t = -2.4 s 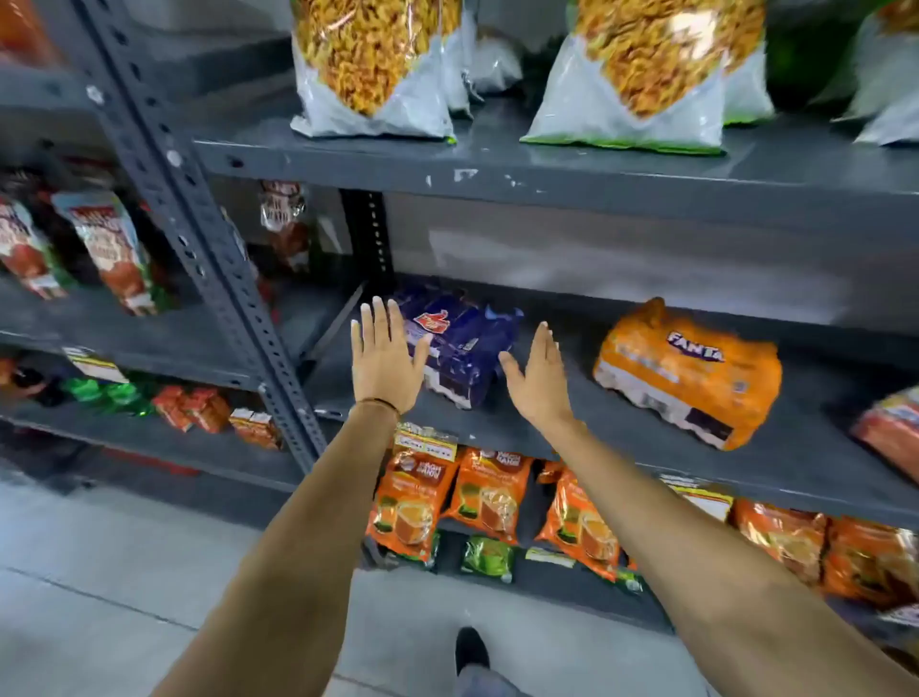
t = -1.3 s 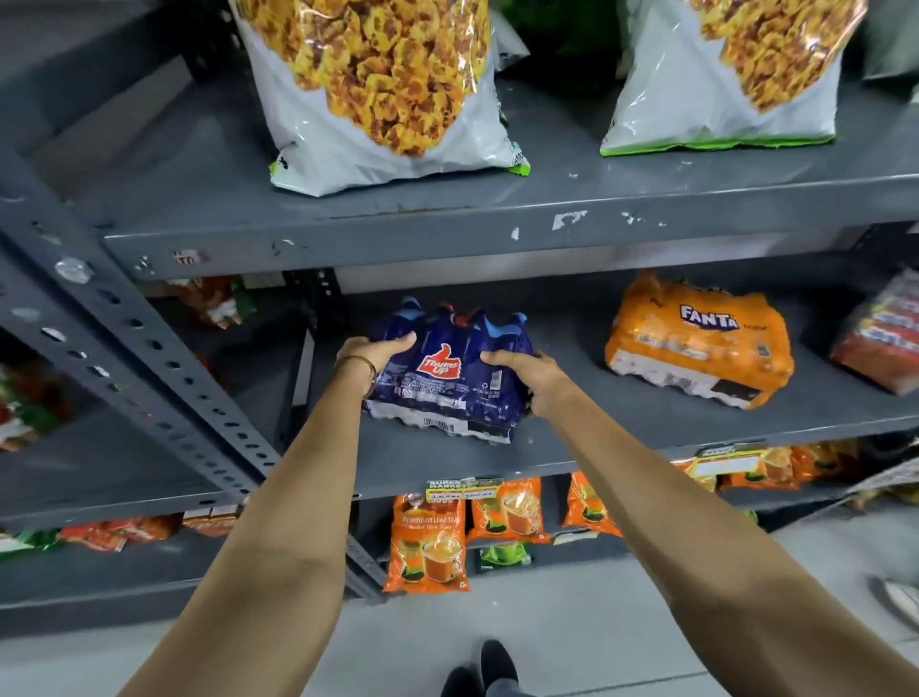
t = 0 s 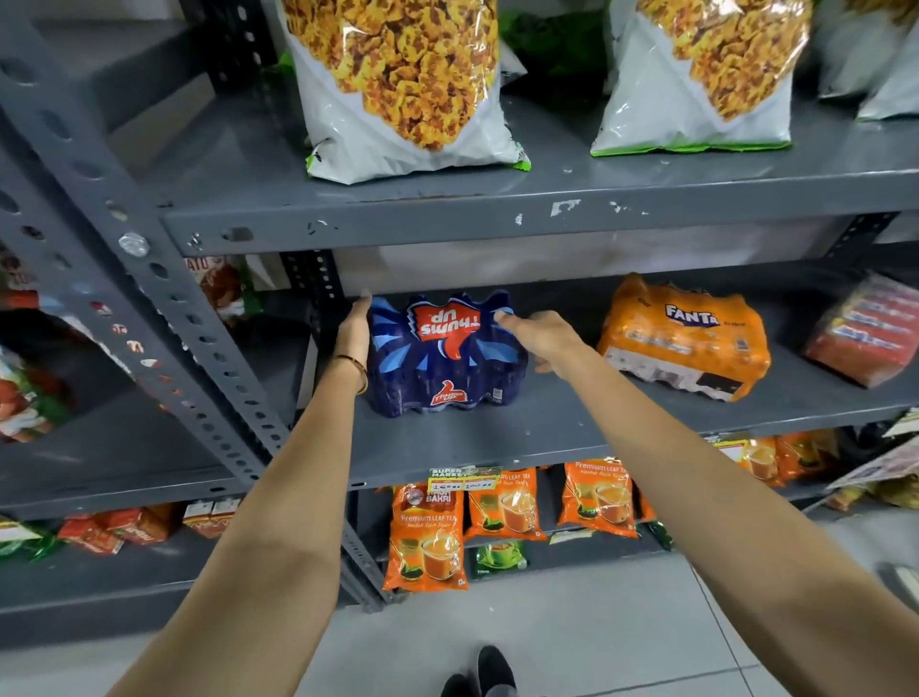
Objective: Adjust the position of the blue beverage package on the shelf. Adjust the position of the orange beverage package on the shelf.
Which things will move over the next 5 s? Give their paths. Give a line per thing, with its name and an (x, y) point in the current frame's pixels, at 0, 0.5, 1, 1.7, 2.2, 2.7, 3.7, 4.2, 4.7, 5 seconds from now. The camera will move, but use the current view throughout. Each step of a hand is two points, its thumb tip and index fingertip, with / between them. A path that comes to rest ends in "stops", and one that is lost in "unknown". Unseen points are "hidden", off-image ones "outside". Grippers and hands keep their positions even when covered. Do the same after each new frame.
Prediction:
blue Thums Up bottle pack: (442, 352) (438, 365) (473, 374) (469, 373) (448, 371) (448, 373) (451, 392) (437, 393) stops
left hand: (373, 296)/(391, 310) (371, 318)/(378, 339) (383, 359)/(411, 375) (379, 344)/(398, 361) (356, 347)/(370, 362) (362, 367)/(376, 384) (367, 400)/(359, 404) (592, 340)/(562, 306) (682, 284)/(632, 286) (673, 275)/(619, 301)
right hand: (493, 310)/(519, 323) (470, 286)/(494, 306) (442, 347)/(486, 343) (485, 382)/(473, 329) (491, 377)/(438, 329) (488, 346)/(504, 319) (497, 357)/(508, 333) (661, 328)/(680, 320) (771, 314)/(797, 314) (738, 309)/(728, 332)

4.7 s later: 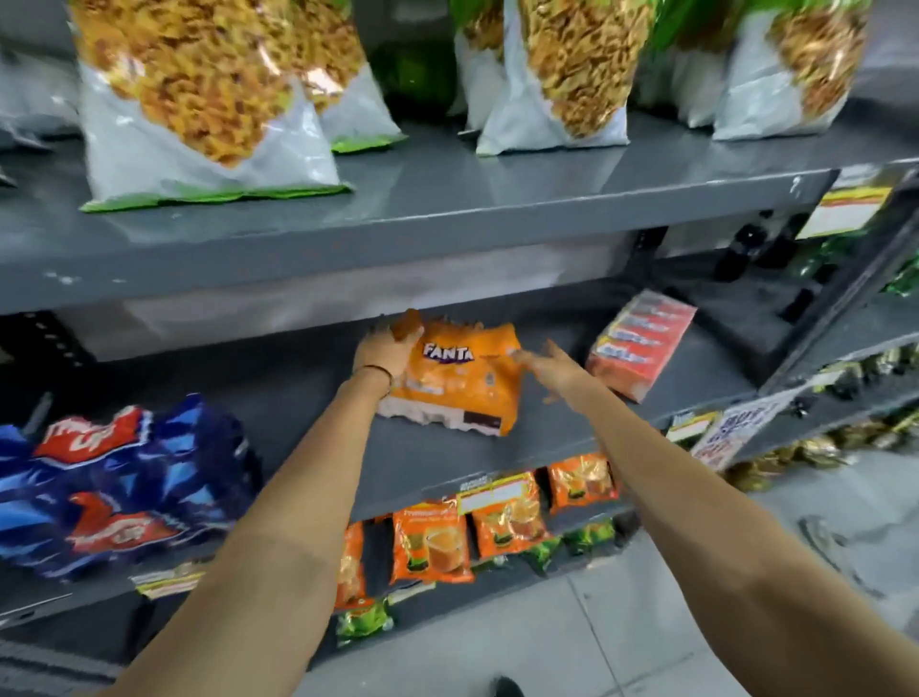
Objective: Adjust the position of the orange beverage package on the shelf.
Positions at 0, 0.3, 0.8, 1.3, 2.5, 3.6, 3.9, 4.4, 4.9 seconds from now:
orange Fanta bottle pack: (451, 374) (448, 371) (447, 372) (456, 350) (463, 375) (462, 373) (463, 371) (466, 379) (480, 396)
left hand: (420, 323)/(388, 327) (421, 313)/(390, 341) (413, 330)/(381, 354) (427, 385)/(387, 364) (380, 353)/(425, 389) (379, 360)/(392, 373) (388, 369)/(393, 379) (397, 384)/(395, 394) (411, 405)/(405, 414)
right hand: (506, 347)/(549, 340) (483, 343)/(498, 362) (478, 352)/(493, 355) (497, 370)/(519, 336) (451, 309)/(483, 316) (506, 350)/(451, 314) (505, 356)/(522, 293) (520, 384)/(522, 385) (539, 403)/(540, 402)

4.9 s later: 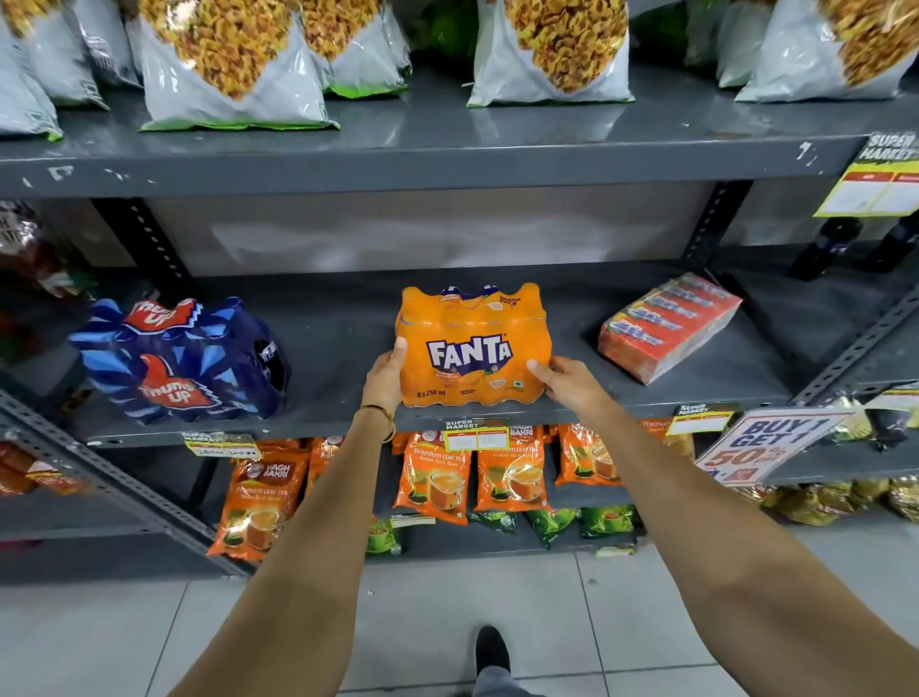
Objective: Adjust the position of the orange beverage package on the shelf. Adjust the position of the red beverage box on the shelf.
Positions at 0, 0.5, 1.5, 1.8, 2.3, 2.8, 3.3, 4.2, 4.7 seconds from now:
left hand: (403, 339)/(404, 350) (431, 349)/(397, 333) (618, 314)/(616, 336) (618, 306)/(625, 328) (617, 310)/(604, 327) (616, 297)/(602, 296) (635, 304)/(633, 308) (593, 301)/(586, 321) (625, 297)/(608, 306)
right hand: (523, 358)/(533, 362) (561, 350)/(597, 333) (725, 293)/(726, 292) (711, 290)/(715, 296) (718, 299)/(722, 303) (721, 323)/(719, 322) (696, 258)/(698, 280) (674, 316)/(635, 281) (715, 294)/(714, 276)

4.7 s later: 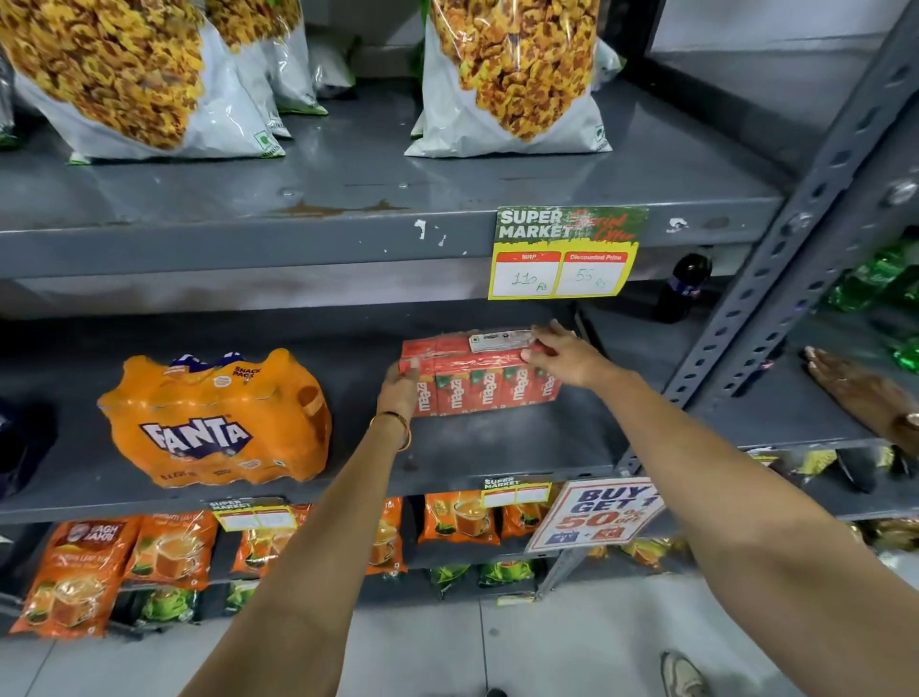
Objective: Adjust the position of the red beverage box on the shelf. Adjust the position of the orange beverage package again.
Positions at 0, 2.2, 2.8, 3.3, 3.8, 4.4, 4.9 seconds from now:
red juice carton multipack: (480, 372) (511, 413) (541, 413) stops
left hand: (418, 357)/(415, 363) (413, 425)/(431, 442) (369, 445)/(383, 464) (114, 480)/(150, 496) (108, 420)/(161, 426) (134, 428)/(169, 433) (132, 426)/(169, 431)
right hand: (519, 353)/(534, 327) (616, 429)/(596, 436) unknown

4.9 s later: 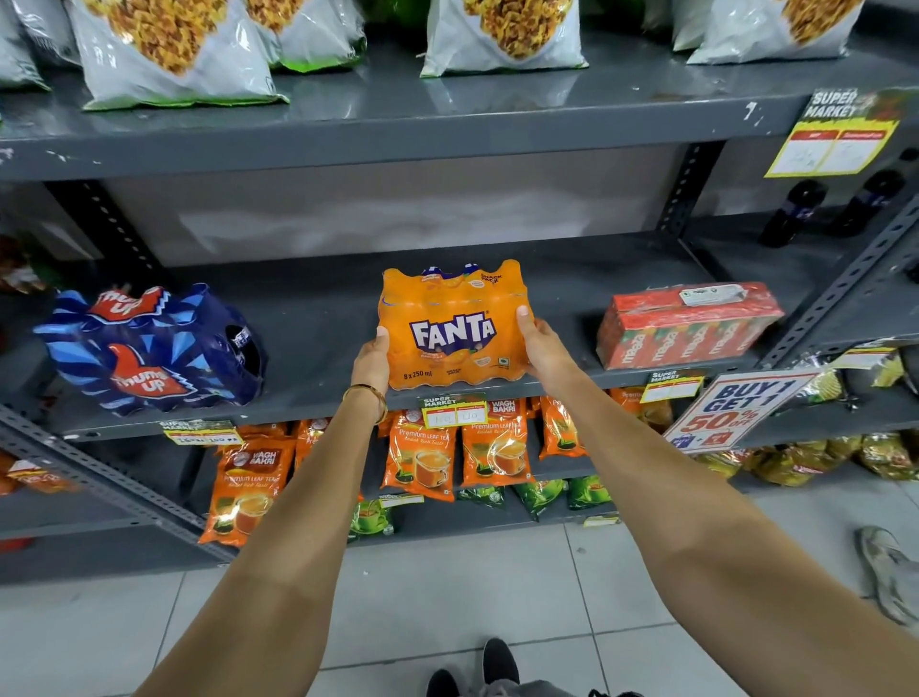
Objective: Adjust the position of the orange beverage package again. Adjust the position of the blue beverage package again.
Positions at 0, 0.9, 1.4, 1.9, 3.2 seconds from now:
blue Thums Up bottle pack: (151, 349) (151, 349) (151, 349) (192, 346) (202, 346)
left hand: (381, 326)/(393, 337) (262, 371)/(279, 386) (47, 381)/(79, 397) (47, 340)/(89, 356) (74, 343)/(110, 359)

